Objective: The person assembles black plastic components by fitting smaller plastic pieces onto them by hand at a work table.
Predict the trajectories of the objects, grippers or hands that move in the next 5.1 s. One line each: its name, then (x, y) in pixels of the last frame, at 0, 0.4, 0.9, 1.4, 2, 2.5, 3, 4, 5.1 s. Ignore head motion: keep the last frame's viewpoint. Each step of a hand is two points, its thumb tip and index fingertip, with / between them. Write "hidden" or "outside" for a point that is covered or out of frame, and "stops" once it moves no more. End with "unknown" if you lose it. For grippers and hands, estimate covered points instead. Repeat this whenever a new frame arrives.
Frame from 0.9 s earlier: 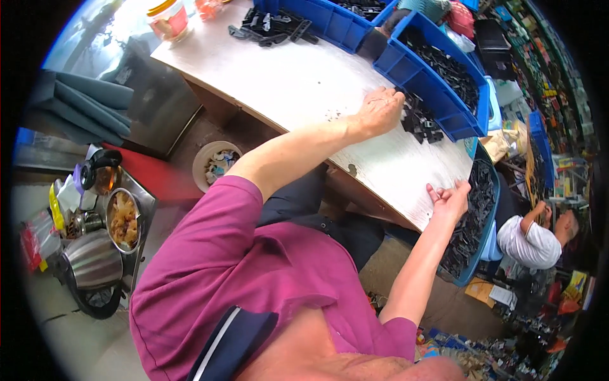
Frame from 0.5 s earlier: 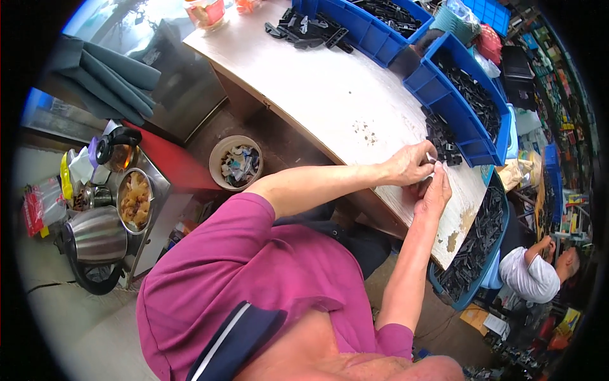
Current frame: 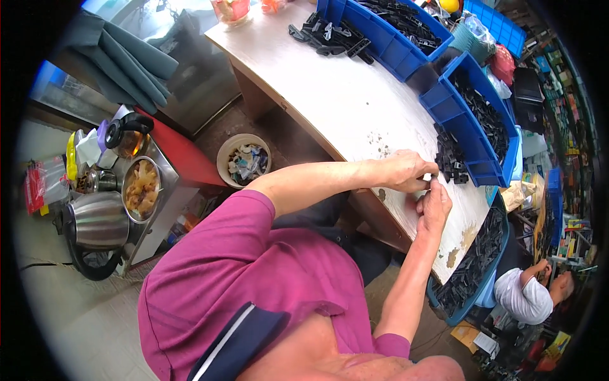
small black plastic clip: (428, 179) (438, 185) (436, 185) (436, 183) (434, 186) (435, 194) (435, 196) hidden hidden
long black plastic component: (331, 50) (349, 65) (373, 86) (397, 139) (426, 187) (430, 196) (433, 199) hidden hidden
left hand: (426, 186)/(434, 176) (341, 59)/(341, 52) (368, 87)/(369, 79) (393, 141)/(391, 130) (425, 177)/(418, 178) (430, 180)/(422, 187) (436, 191)/(431, 187) (436, 168)/(442, 164) (334, 67)/(343, 55)
right hand: (436, 178)/(426, 185) (445, 184)/(432, 190) (443, 185)/(430, 189) (445, 184)/(430, 187) (444, 188)/(432, 189) (445, 195)/(433, 198) (440, 197)/(430, 200) (476, 211)/(462, 209) (450, 191)/(440, 202)

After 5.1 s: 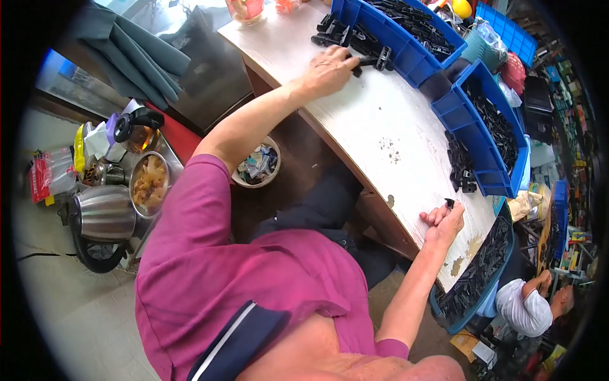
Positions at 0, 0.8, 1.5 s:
long black plastic component: (364, 62) (400, 122) (433, 193)
left hand: (348, 70)/(358, 59) (393, 128)/(389, 119) (430, 182)/(424, 186)

